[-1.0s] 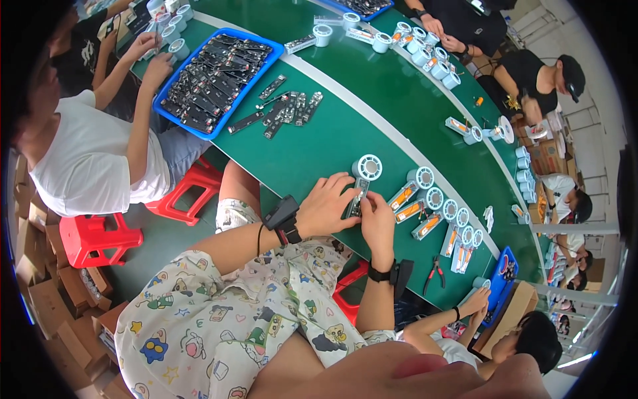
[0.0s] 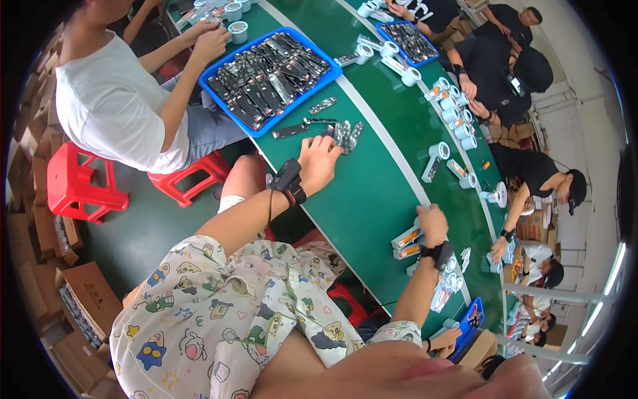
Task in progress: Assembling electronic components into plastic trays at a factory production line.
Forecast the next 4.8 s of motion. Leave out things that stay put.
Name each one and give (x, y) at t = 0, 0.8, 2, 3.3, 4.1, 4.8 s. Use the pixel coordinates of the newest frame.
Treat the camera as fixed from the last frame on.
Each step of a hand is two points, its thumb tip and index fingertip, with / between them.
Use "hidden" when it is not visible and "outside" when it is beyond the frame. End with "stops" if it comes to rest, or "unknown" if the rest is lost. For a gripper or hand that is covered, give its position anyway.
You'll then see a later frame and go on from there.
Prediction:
light blue handheld fan housing with orange battery: (415, 232) (376, 231) (378, 230) stops
narrow black circuit board: hidden (333, 174) (364, 226) (366, 220) stops
left hand: (332, 159)/(340, 152) (331, 180)/(342, 166) (367, 234)/(369, 222) (363, 218)/(368, 208) (368, 224)/(379, 214) (369, 224)/(375, 219)
right hand: (420, 205)/(432, 206) (383, 228)/(396, 224) (374, 238)/(378, 235) (379, 225)/(383, 222) (376, 226)/(383, 226) (377, 227)/(382, 229)

